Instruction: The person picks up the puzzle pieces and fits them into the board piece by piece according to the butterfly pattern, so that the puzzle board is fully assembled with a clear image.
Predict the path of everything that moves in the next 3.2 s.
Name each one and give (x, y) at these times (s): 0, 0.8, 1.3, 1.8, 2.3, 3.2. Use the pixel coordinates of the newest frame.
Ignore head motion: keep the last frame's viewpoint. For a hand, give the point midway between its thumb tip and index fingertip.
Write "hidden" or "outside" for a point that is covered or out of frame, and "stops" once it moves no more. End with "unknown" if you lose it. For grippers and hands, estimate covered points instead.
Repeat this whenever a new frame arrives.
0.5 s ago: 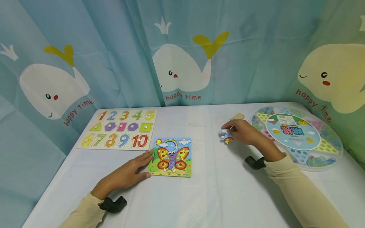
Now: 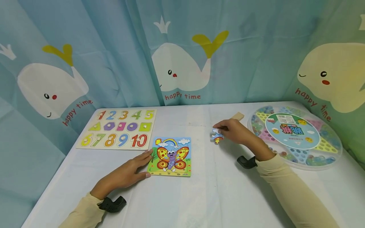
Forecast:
blue jigsaw puzzle piece: (217, 136) (202, 138) (191, 140) (185, 141) (183, 143) (183, 144)
right hand: (223, 130) (209, 132) (198, 135) (192, 137) (189, 139) (188, 144)

